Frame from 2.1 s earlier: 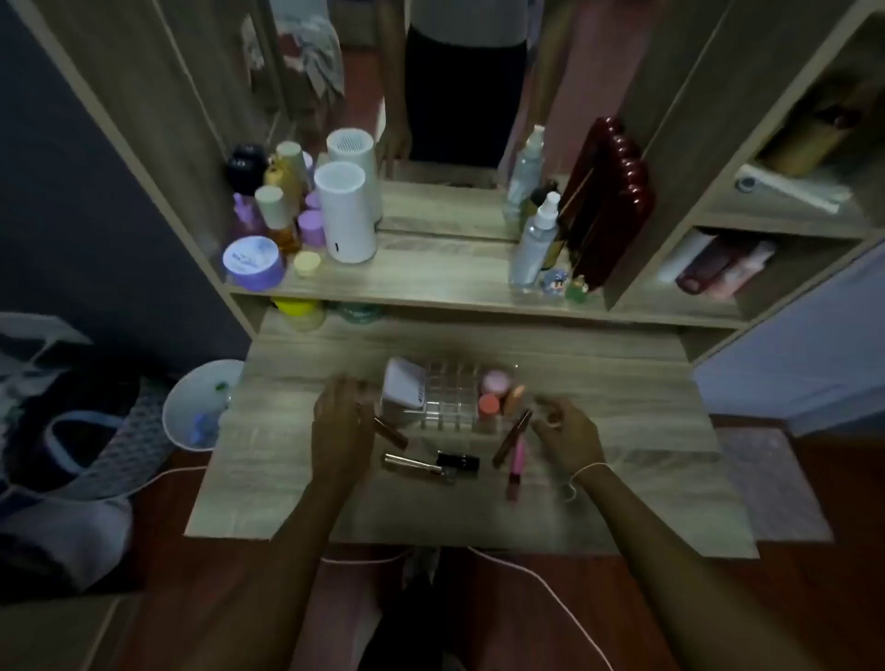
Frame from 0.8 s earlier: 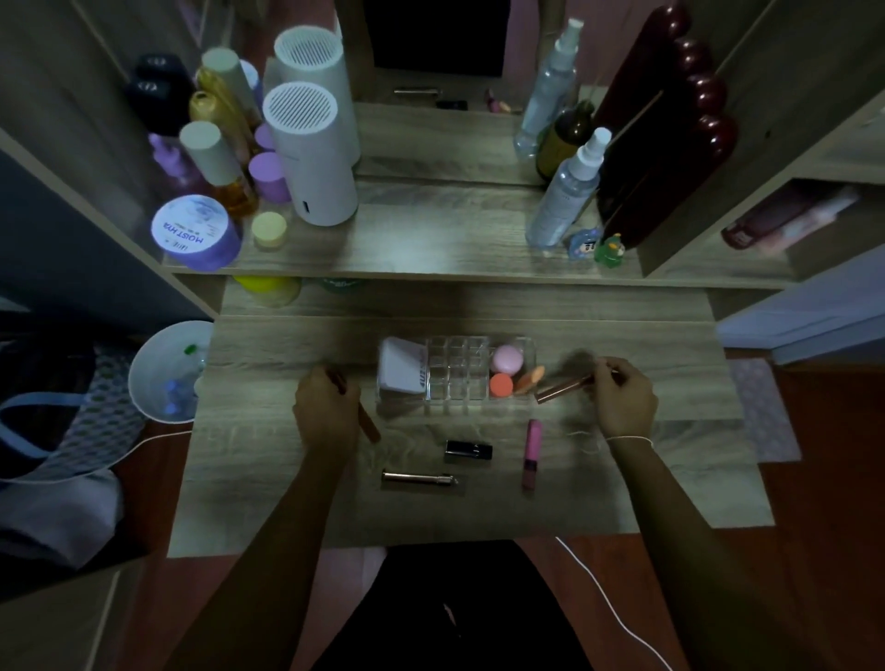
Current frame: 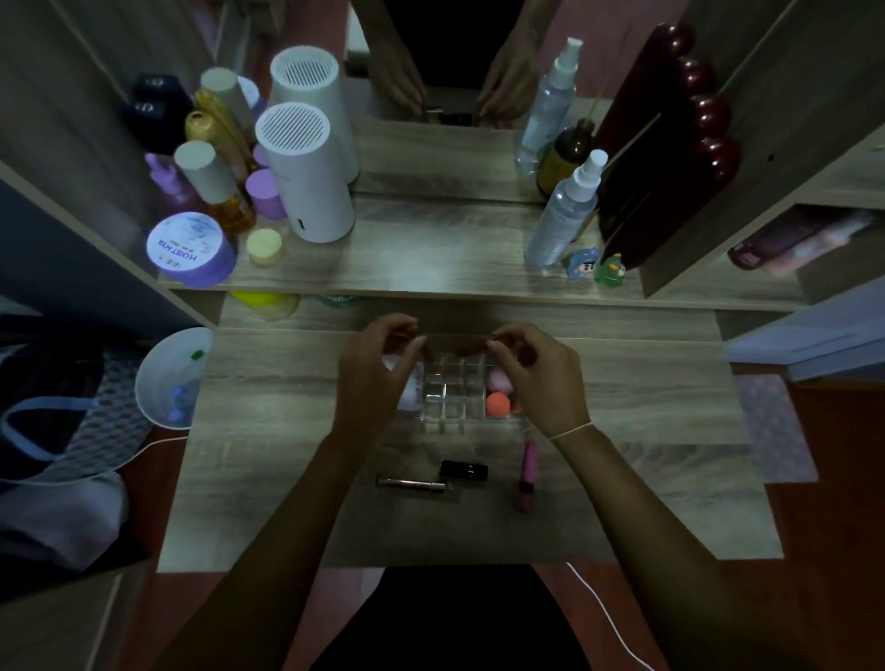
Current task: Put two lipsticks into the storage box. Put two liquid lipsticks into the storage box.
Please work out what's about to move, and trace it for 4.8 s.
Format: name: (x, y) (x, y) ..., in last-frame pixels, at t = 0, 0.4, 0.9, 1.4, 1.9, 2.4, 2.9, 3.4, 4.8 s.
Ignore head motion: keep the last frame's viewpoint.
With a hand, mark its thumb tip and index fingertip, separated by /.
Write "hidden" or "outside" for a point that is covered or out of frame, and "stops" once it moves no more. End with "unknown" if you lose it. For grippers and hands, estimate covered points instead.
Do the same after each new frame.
brown lipstick tube: (478, 347) (462, 353) stops
black lipstick: (463, 470) (463, 470) (463, 470) (463, 470) (463, 470) (475, 468) (451, 435) (432, 374) (431, 379)
pink liquid lipstick: (527, 475) (527, 475) (527, 475) (527, 475) (527, 475) (527, 465) (513, 456) (493, 385) (478, 356)
left hand: (420, 345)/(411, 322) (436, 352)/(430, 328) (438, 352)/(425, 327) (426, 373)/(409, 342) (474, 479)/(475, 450) (475, 484)/(475, 460) (462, 444)/(459, 427) (440, 383)/(438, 369) (432, 389)/(429, 365)
right hand: (492, 344)/(494, 338) (466, 351)/(468, 346) (461, 349)/(468, 330) (496, 371)/(505, 344) (541, 461)/(547, 442) (511, 479)/(531, 443) (509, 462)/(507, 452) (485, 389)/(501, 386) (481, 366)/(483, 351)

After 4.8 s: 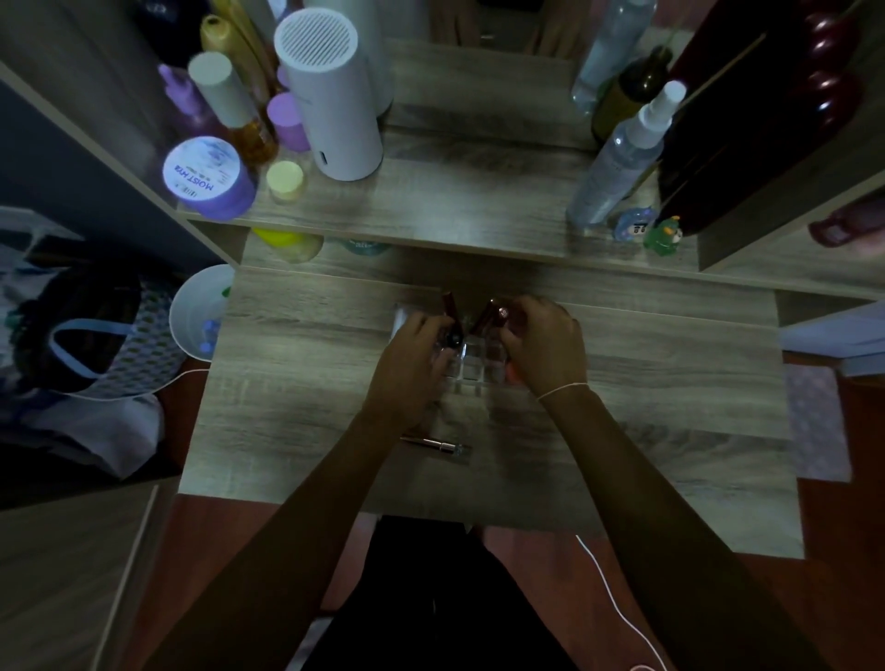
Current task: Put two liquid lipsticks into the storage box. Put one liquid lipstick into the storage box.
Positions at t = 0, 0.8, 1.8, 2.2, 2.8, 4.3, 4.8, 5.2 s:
gold liquid lipstick: (434, 444) (434, 444) (473, 411) (498, 371) (484, 350) (484, 334) stops
left hand: (451, 349)/(450, 323) (377, 397)/(377, 373) (373, 417)/(365, 382) (374, 416)/(365, 380) (373, 417)/(364, 381) (446, 301)/(436, 278) (465, 312)/(465, 294) (465, 315)/(466, 290)
right hand: (505, 330)/(509, 314) (439, 431)/(444, 410) (481, 420)/(485, 416) (503, 378)/(508, 362) (475, 357)/(477, 349) (481, 292)/(488, 280) (486, 300)/(484, 295) (491, 301)/(488, 298)

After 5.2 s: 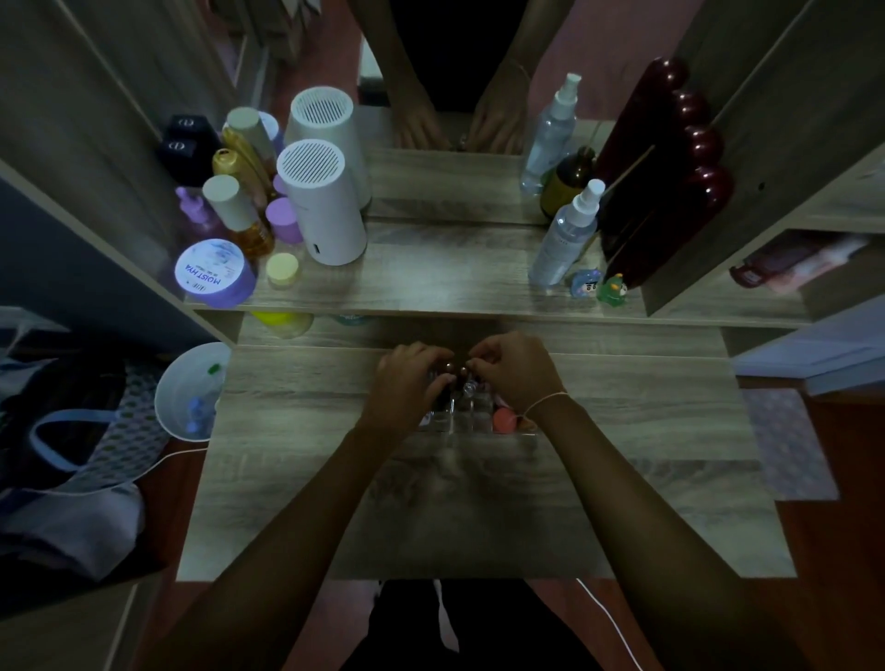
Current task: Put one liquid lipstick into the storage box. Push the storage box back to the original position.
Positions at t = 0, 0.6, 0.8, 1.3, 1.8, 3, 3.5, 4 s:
clear acrylic storage box: (462, 405) (462, 405) (462, 405) (462, 405) (461, 403) (569, 407) (618, 391) (618, 382)
left hand: (450, 373)/(449, 350) (443, 375)/(436, 333) (422, 392)/(408, 345) (378, 435)/(345, 402) (405, 444)/(377, 405) (517, 456)/(494, 409) (569, 438)/(545, 391) (566, 434)/(546, 389)
right hand: (472, 358)/(469, 356) (497, 357)/(493, 348) (505, 380)/(502, 354) (542, 441)/(561, 412) (510, 448)/(542, 414) (608, 446)/(647, 423) (660, 424)/(695, 399) (658, 414)/(699, 387)

